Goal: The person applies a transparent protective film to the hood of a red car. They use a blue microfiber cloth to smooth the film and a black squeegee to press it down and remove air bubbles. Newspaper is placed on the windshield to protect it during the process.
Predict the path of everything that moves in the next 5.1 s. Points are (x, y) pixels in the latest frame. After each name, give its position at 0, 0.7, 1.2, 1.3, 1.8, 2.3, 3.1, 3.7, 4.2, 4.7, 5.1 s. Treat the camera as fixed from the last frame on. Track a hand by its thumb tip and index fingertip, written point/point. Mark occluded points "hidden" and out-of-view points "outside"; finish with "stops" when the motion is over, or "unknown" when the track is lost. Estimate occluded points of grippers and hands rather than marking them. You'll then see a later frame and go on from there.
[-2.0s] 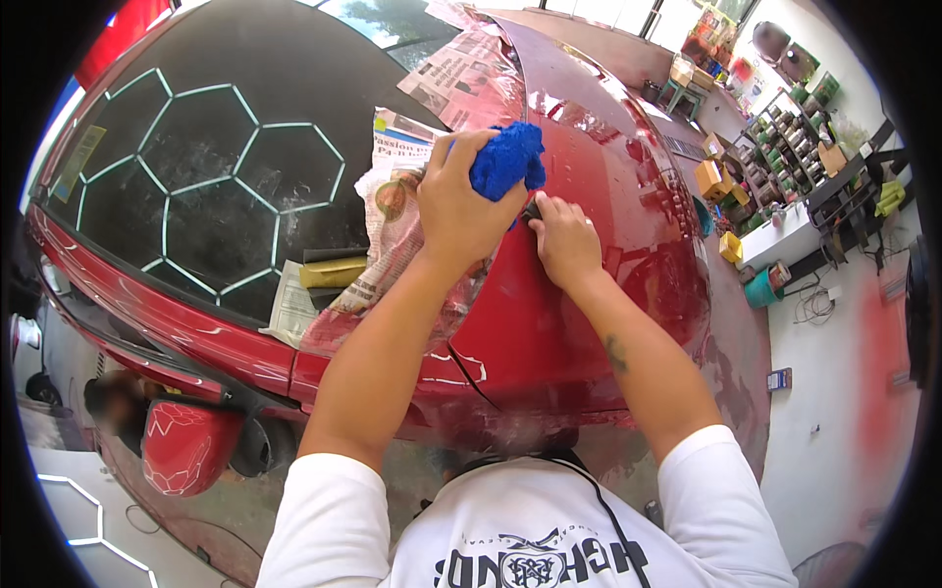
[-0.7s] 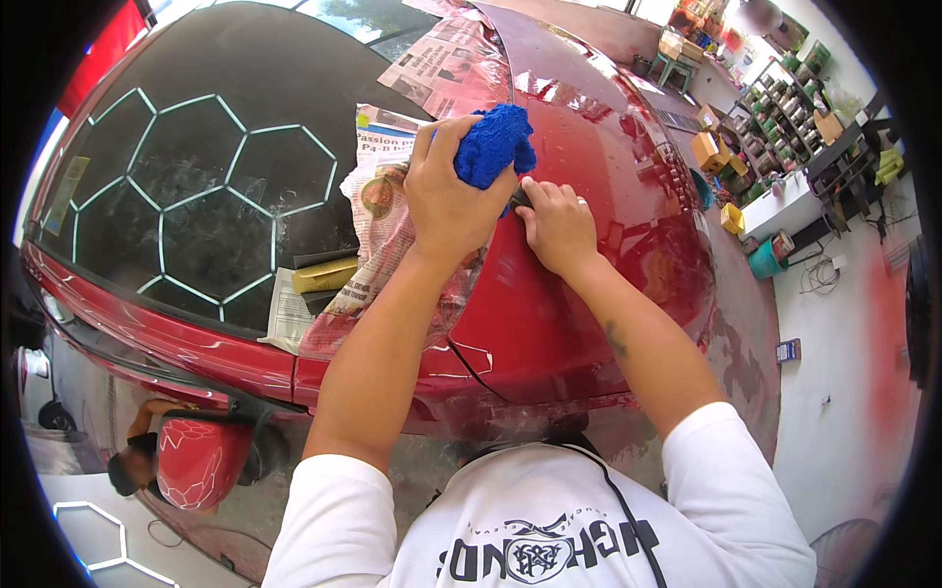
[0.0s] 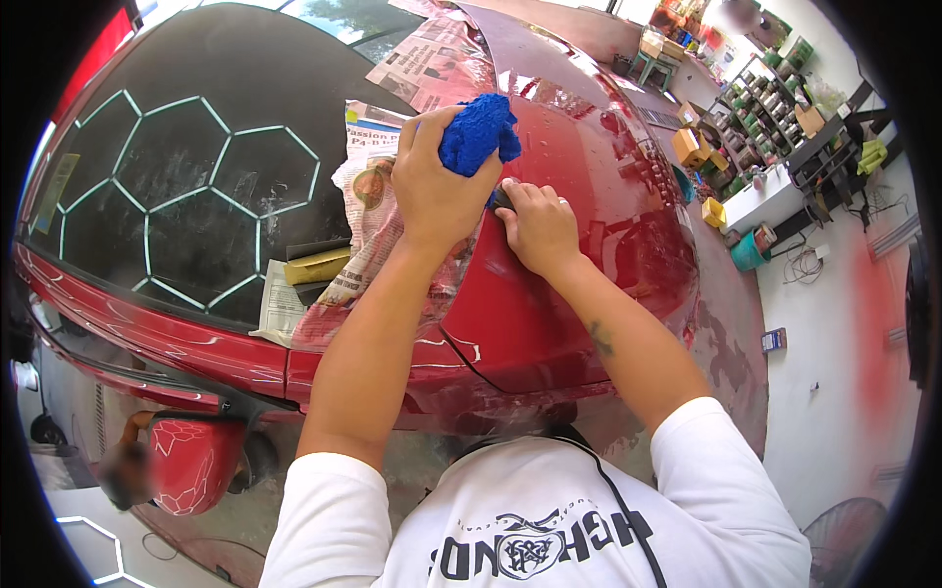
blue microfiber cloth: (478, 134) (486, 136) (465, 130) (469, 134) (473, 134) (471, 131) (536, 210) (536, 138) (548, 172) (546, 225) (532, 100)
black rubber squeegee block: (500, 198) (516, 183) (533, 249) (530, 250) (523, 246) (504, 171) (610, 300) (686, 336) (719, 353) (648, 224) (652, 229)
thin black sandpaper sheet: (500, 198) (514, 184) (517, 210) (517, 216) (520, 248) (503, 173) (606, 299) (682, 335) (716, 353) (642, 220) (726, 263)
left hand: (492, 150)/(459, 112) (499, 150)/(466, 110) (481, 146)/(445, 112) (483, 150)/(449, 115) (485, 152)/(452, 115) (484, 147)/(450, 112) (530, 239)/(543, 194) (549, 161)/(525, 123) (582, 206)/(563, 170) (563, 252)/(546, 218) (551, 117)/(521, 90)
right hand: (501, 219)/(507, 186) (508, 195)/(516, 169) (535, 268)/(505, 219) (534, 269)/(504, 224) (514, 270)/(517, 227) (500, 184)/(510, 156) (597, 312)/(615, 273) (644, 473)/(646, 470) (730, 339)/(723, 330) (656, 207)/(650, 197) (747, 271)/(736, 261)

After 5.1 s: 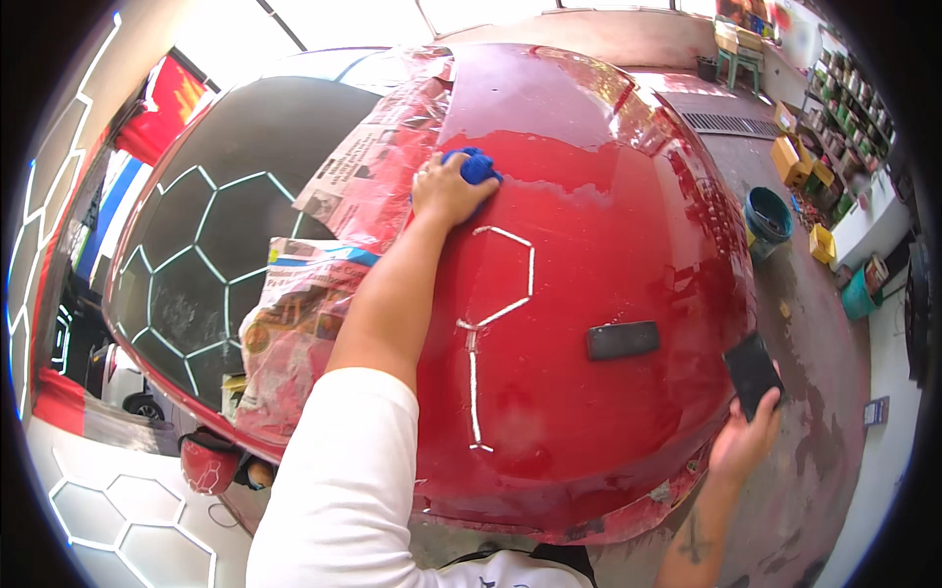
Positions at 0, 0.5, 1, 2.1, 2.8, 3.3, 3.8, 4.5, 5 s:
blue microfiber cloth: (473, 168) (482, 212) (444, 352) (336, 296) (333, 308) (322, 288) (299, 277) (291, 296) (306, 320)
thin black sandpaper sheet: (752, 373) (747, 457) (661, 449) hidden hidden (366, 384) (362, 383) hidden hidden
left hand: (496, 184)/(463, 156) (497, 232)/(479, 206) (455, 371)/(441, 345) (346, 311)/(331, 287) (344, 323)/(326, 303) (333, 304)/(319, 281) (312, 293)/(298, 274) (305, 312)/(292, 292) (323, 344)/(293, 309)
right hand: (779, 392)/(772, 368) (745, 478)/(759, 461) (671, 461)/(694, 415) (418, 278)/(434, 246) (429, 207)/(447, 185) (363, 431)/(368, 390) (362, 431)/(364, 390) (410, 250)/(428, 220) (459, 138)/(474, 126)

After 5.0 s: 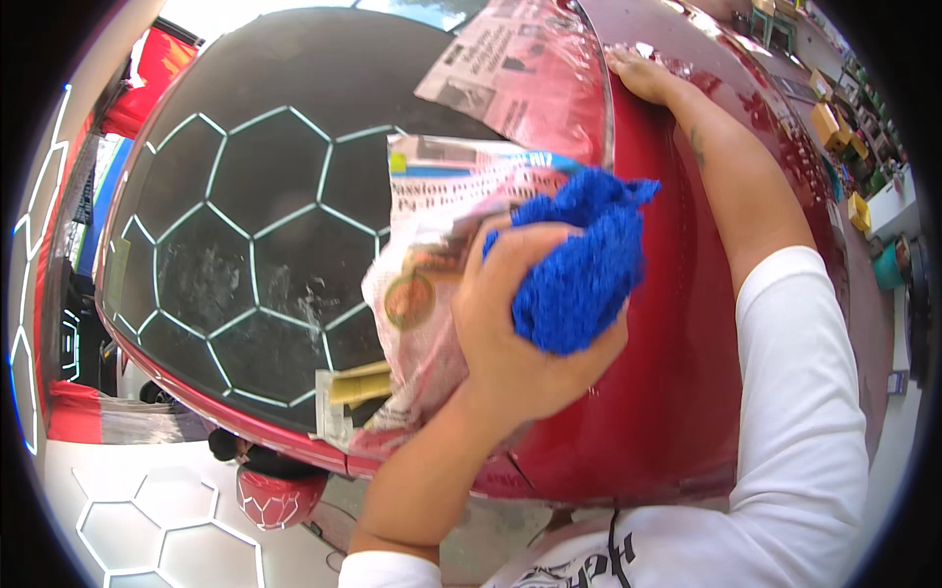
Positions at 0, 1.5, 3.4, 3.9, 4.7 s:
blue microfiber cloth: (581, 262) (603, 295) (528, 229) (565, 282) (617, 253)
thin black sandpaper sheet: hidden hidden (609, 400) (601, 396) (589, 391)
left hand: (604, 301)/(570, 241) (606, 340)/(601, 285) (579, 253)/(524, 210) (595, 323)/(556, 265) (640, 280)/(602, 228)
right hand: (600, 56)/(603, 47) (605, 97)/(608, 84) (599, 446)/(603, 392) (593, 102)/(596, 85) (573, 440)/(582, 386)

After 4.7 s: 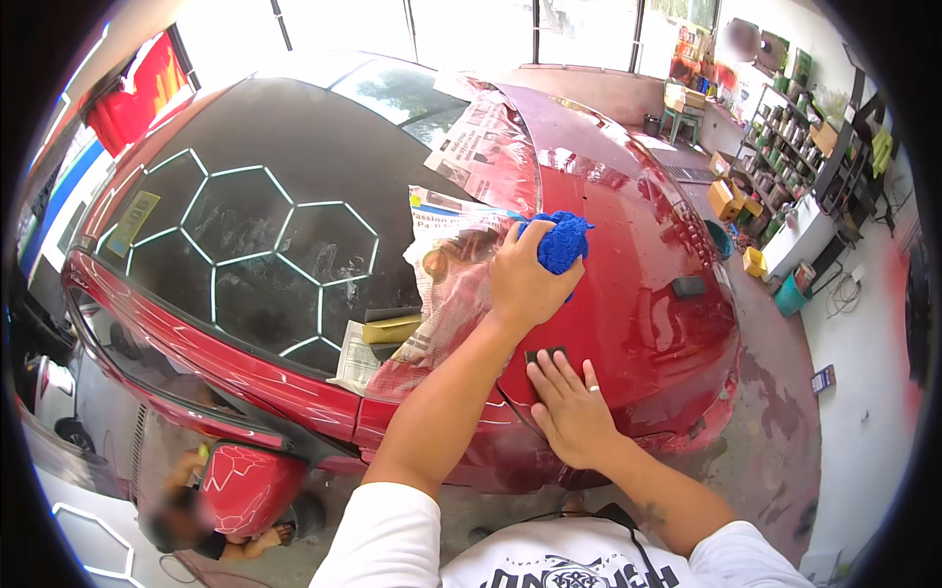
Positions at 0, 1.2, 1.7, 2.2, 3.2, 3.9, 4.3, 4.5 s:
blue microfiber cloth: (559, 241) (511, 230) (514, 229) (475, 232) (589, 292) (553, 174) (598, 199) (633, 234)
thin black sandpaper sheet: (543, 357) hidden (533, 346) hidden hidden (764, 439) (774, 391) (731, 329)
left hand: (572, 255)/(551, 228) (533, 239)/(508, 224) (535, 236)/(513, 224) (503, 232)/(477, 212) (585, 325)/(596, 292) (566, 181)/(547, 169) (622, 209)/(595, 188) (657, 247)/(632, 223)
right hand: (535, 398)/(537, 357) (540, 222)/(542, 205) (531, 389)/(530, 348) (533, 187)/(537, 175) (646, 381)/(634, 348) (770, 439)/(766, 439) (789, 390)/(776, 384) (736, 336)/(732, 328)

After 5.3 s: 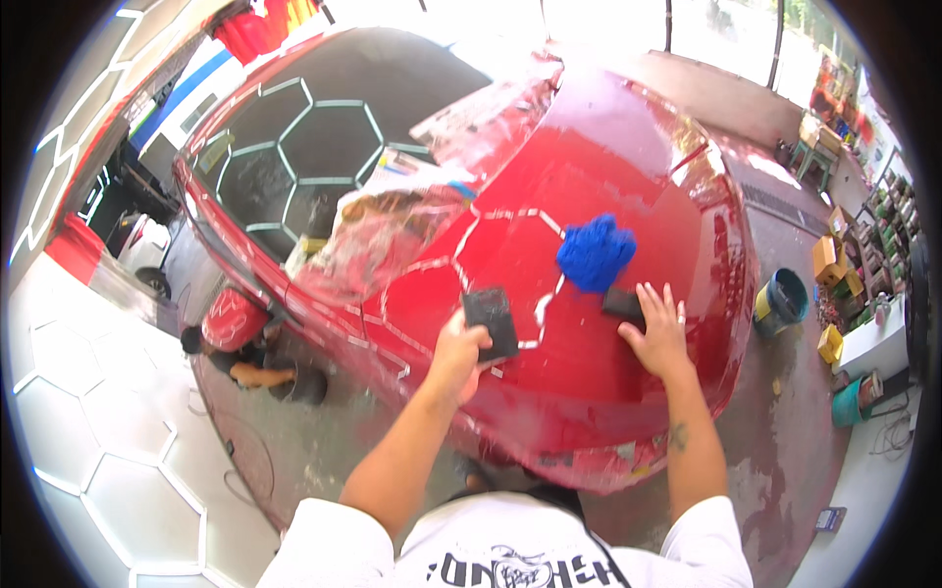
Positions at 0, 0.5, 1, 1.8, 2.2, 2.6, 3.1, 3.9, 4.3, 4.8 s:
blue microfiber cloth: (595, 253) (595, 253) (595, 253) (595, 253) (595, 253) (614, 242) (549, 167) (481, 235) (479, 231) (496, 230)
black rubber squeegee block: (624, 304) (544, 332) (484, 324) (483, 341) (556, 356) (669, 464) (710, 533) (539, 201) (540, 187) (570, 194)
thin black sandpaper sheet: (490, 323) (491, 316) (484, 291) (493, 320) (558, 356) (670, 464) (711, 534) (541, 201) (542, 187) (572, 195)
left hand: (489, 343)/(497, 306) (479, 329)/(495, 301) (457, 307)/(492, 294) (478, 355)/(495, 325) (558, 362)/(575, 341) (615, 272)/(625, 232) (549, 183)/(536, 166) (491, 262)/(490, 234) (491, 260)/(488, 232) (516, 267)/(515, 233)
right hand: (628, 327)/(644, 290) (558, 350)/(563, 307) (503, 347)/(490, 305) (483, 368)/(499, 312) (553, 385)/(565, 346) (649, 474)/(687, 454) (697, 524)/(726, 518) (541, 204)/(547, 183) (542, 191)/(547, 172) (569, 191)/(574, 174)

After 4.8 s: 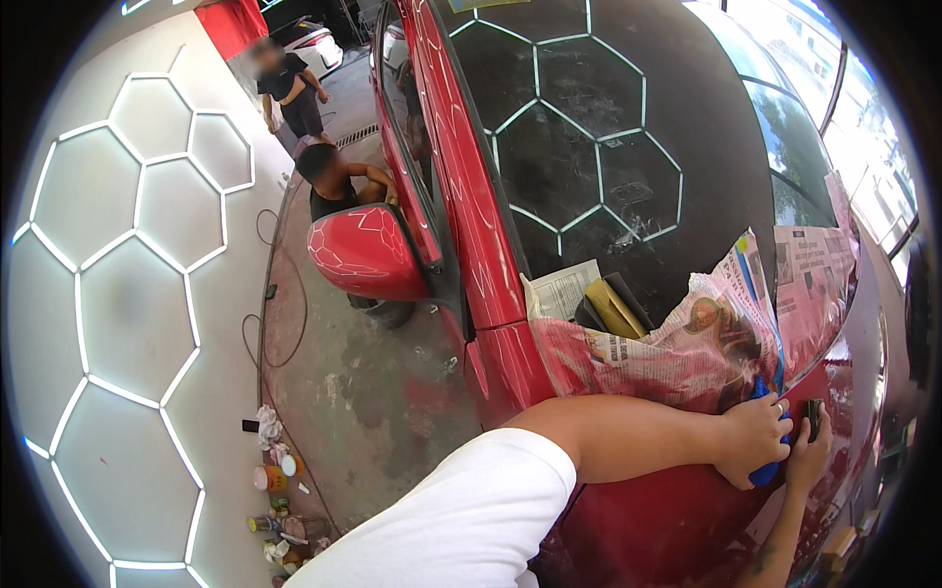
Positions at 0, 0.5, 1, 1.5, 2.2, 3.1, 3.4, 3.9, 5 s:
blue microfiber cloth: (767, 434) (775, 448) (776, 456) (777, 455) (771, 446) stops
black rubber squeegee block: (811, 417) (822, 409) (838, 398) (843, 388) (804, 420) (809, 414) (812, 393) (812, 403) (806, 402)
thin black sandpaper sheet: (811, 417) (822, 409) (838, 398) (843, 388) (804, 420) (809, 414) (812, 393) (812, 403) (806, 402)
right hand: (814, 415)/(827, 400) (817, 412)/(832, 398) (828, 401)/(841, 389) (837, 395)/(848, 389) (805, 423)/(821, 409) (807, 419)/(823, 405) (810, 405)/(823, 396) stops

